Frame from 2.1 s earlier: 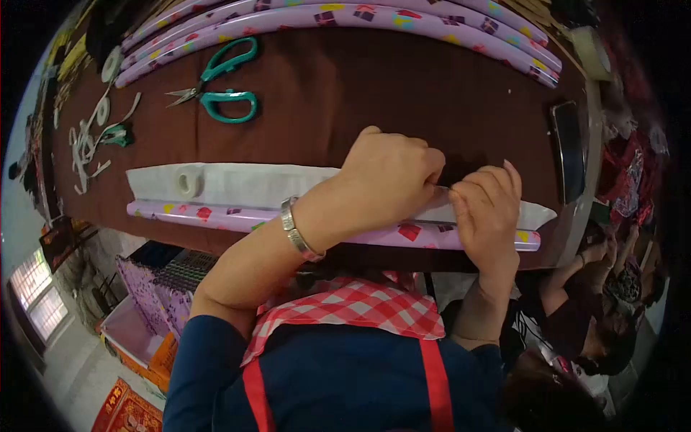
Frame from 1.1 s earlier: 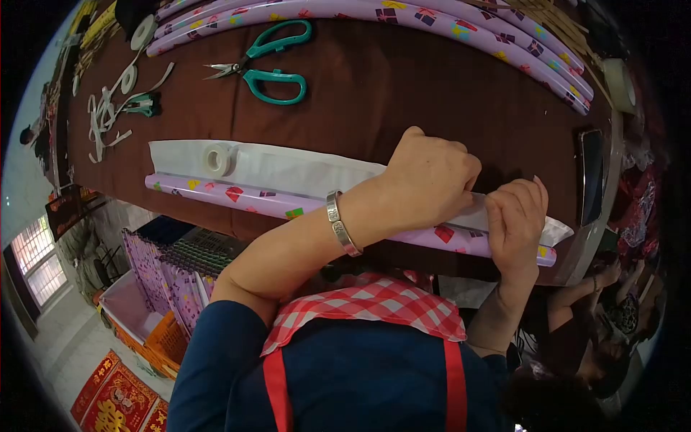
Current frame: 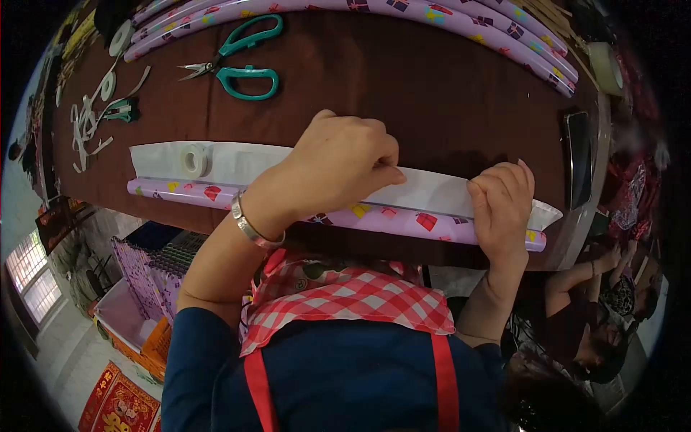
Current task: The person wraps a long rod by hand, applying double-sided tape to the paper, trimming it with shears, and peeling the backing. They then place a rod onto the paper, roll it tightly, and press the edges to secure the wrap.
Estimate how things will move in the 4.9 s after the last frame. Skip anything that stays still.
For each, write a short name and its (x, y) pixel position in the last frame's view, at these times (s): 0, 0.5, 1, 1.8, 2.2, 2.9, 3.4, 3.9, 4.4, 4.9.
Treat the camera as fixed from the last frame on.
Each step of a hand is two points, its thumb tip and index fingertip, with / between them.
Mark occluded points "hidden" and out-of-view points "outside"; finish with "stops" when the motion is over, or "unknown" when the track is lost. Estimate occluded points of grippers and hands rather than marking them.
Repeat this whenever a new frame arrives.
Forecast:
partly rolled purple wrapping paper with white underside: (340, 197) (330, 195) (330, 195) (327, 197) (327, 197) (327, 193) (325, 192) (326, 191) (322, 185) (302, 189)
left hand: (392, 178)/(377, 169) (344, 168)/(332, 157) (343, 166)/(330, 155) (339, 165)/(334, 153) (342, 165)/(334, 157) (320, 152)/(317, 139) (298, 156)/(288, 149) (300, 161)/(288, 153) (295, 139)/(286, 130) (283, 208)/(269, 204)
right hand: (469, 184)/(474, 185) (469, 183)/(474, 185) (469, 184)/(475, 187) (470, 184)/(476, 187) (471, 184)/(475, 186) (469, 181)/(476, 182) (469, 181)/(476, 184) (471, 180)/(477, 182) (472, 178)/(478, 179) (385, 211)/(391, 176)

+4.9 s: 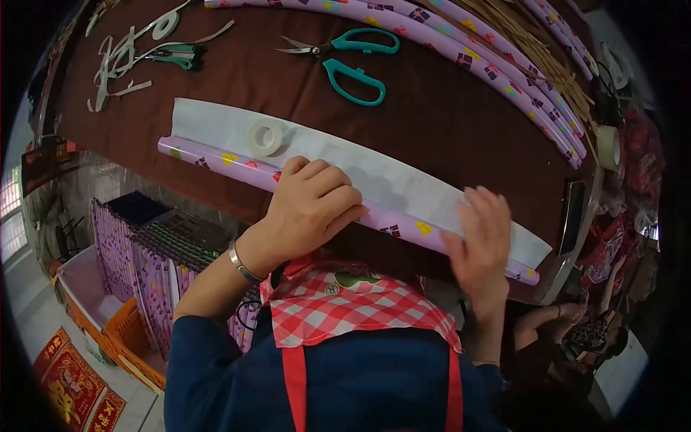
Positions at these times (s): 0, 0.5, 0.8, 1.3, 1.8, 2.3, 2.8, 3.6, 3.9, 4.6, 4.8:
white double-sided tape roll: (266, 137) (266, 137) (266, 137) (266, 137) (266, 137) (261, 134) (262, 124) (248, 103) (208, 118) (155, 114) (159, 114)
partly rolled purple wrapping paper with white underside: (373, 198) (344, 184) (344, 184) (349, 181) (351, 177) stops
left hand: (359, 211)/(353, 204) (223, 126)/(216, 121) (175, 107)/(172, 105) (177, 109)/(175, 105) (253, 155)/(251, 141) (259, 159)/(253, 146) (266, 139)/(258, 132) (256, 123)/(243, 114) (220, 136)/(203, 129) (162, 113)/(165, 119) (167, 111)/(169, 118)
right hand: (444, 232)/(459, 205) (378, 232)/(397, 187) (378, 230)/(398, 188) (378, 228)/(396, 184) (380, 225)/(396, 183) stops

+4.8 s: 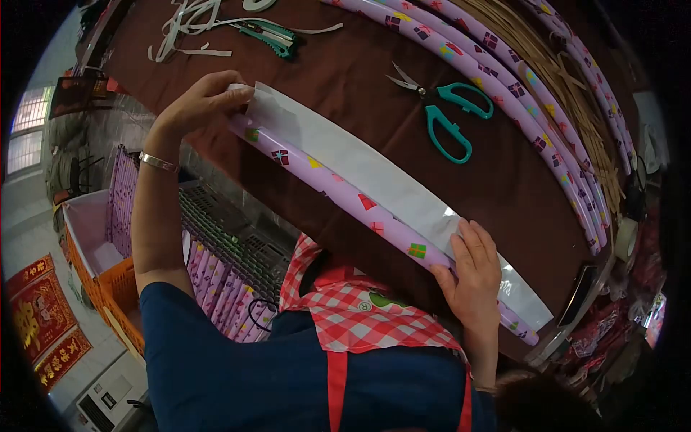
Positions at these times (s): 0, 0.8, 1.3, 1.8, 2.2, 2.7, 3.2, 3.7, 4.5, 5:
white double-sided tape roll: (239, 92) (238, 86) (240, 80) (241, 80) (243, 79) (244, 80) (245, 82) (242, 84) (244, 71) (251, 71)
left hand: (249, 93)/(246, 100) (245, 84)/(234, 84) (249, 78)/(237, 76) (252, 79)/(239, 74) (252, 81)/(239, 75) (254, 81)/(241, 74) (256, 84)/(238, 78) (254, 81)/(241, 74) (244, 81)/(224, 60) (259, 90)/(254, 96)
right hand: (433, 267)/(455, 239) (434, 265)/(455, 237) (435, 267)/(456, 237) (435, 267)/(456, 238) (435, 267)/(456, 238) (435, 267)/(454, 241) (443, 271)/(460, 266) (443, 269)/(459, 264) (441, 271)/(456, 258) (442, 271)/(457, 258)

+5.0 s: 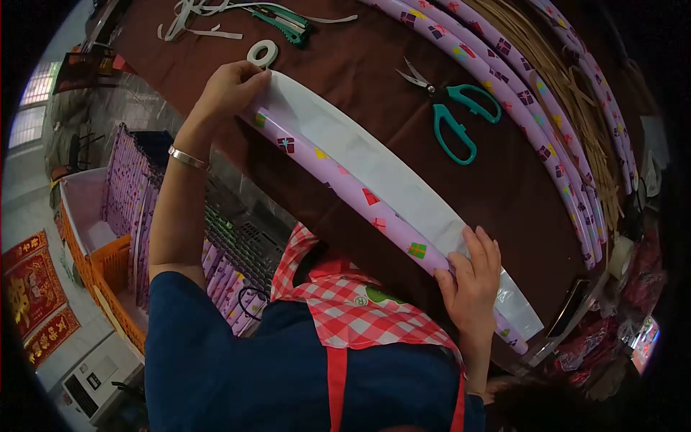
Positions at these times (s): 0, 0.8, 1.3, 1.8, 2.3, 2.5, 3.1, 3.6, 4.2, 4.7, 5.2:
teal-handled shears: (453, 110) (453, 110) (453, 110) (453, 110) (453, 110) (453, 110) (453, 110) (453, 110) (486, 157) (387, 244) (374, 230)
partly rolled purple wrapping paper with white underside: (397, 200) (396, 202) (396, 201) (392, 203) (360, 175) (354, 170) (374, 187) (382, 203) (382, 209) (387, 213) (384, 215)
left hand: (267, 75)/(261, 81) (266, 77)/(259, 79) (267, 75)/(260, 76) (347, 168)/(340, 136) (303, 132)/(287, 113) (296, 131)/(284, 111) (337, 120)/(343, 111) (358, 141)/(361, 130) (302, 190)/(321, 166) (339, 142)/(348, 134) (381, 140)/(391, 140)
right hand: (437, 271)/(453, 260) (435, 271)/(452, 263) (433, 271)/(452, 263) (425, 281)/(448, 257) (346, 70)/(331, 55) (285, 53)/(275, 46) (469, 158)/(474, 137) (461, 128)/(467, 93) (481, 176)/(508, 137) (368, 269)/(398, 241) (360, 251)/(390, 226)

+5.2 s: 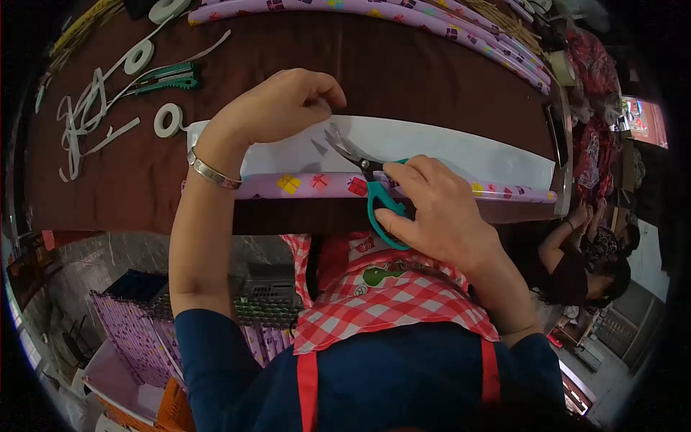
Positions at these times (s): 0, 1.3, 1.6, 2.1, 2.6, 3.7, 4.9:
teal-handled shears: (380, 184) (371, 178) (372, 177) (373, 178) (390, 171) (432, 101) (430, 76)
left hand: (326, 111)/(332, 106) (317, 123)/(342, 110) (316, 125)/(343, 114) (319, 125)/(340, 112) (320, 123)/(341, 106) (331, 117)/(342, 103) (252, 66)/(237, 58)
right hand: (384, 210)/(390, 170) (376, 194)/(386, 158) (375, 193)/(385, 161) (378, 193)/(386, 168) (398, 190)/(404, 153) (441, 118)/(441, 79) (399, 154)/(397, 133)

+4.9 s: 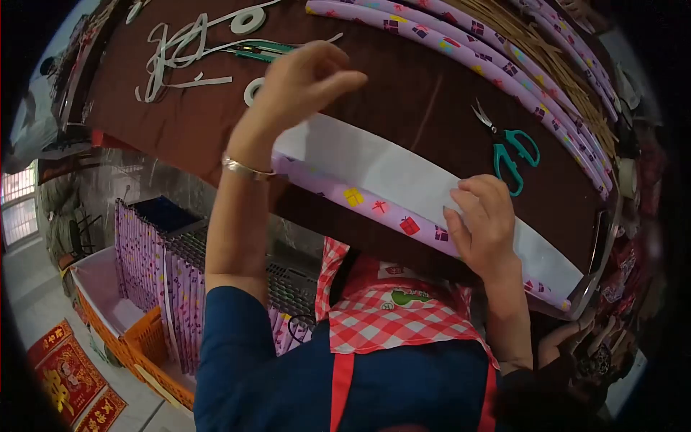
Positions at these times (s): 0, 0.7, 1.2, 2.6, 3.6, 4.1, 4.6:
teal-handled shears: (505, 148) (505, 148) (507, 138) (278, 70) (278, 76) (284, 75) (394, 77)
white double-sided tape roll: (257, 93) (257, 85) (256, 78) (245, 86) stops
left hand: (353, 80)/(341, 65) (253, 83)/(253, 74) (248, 82)/(252, 64) (246, 81)/(248, 63) (246, 81)/(250, 66) (242, 76)/(245, 62) (244, 87)/(239, 69)
right hand: (450, 210)/(456, 193) (517, 171)/(514, 132) (523, 159)/(514, 118) (314, 53)/(266, 52) (319, 59)/(275, 58) (329, 61)/(281, 54) (424, 96)/(393, 50)

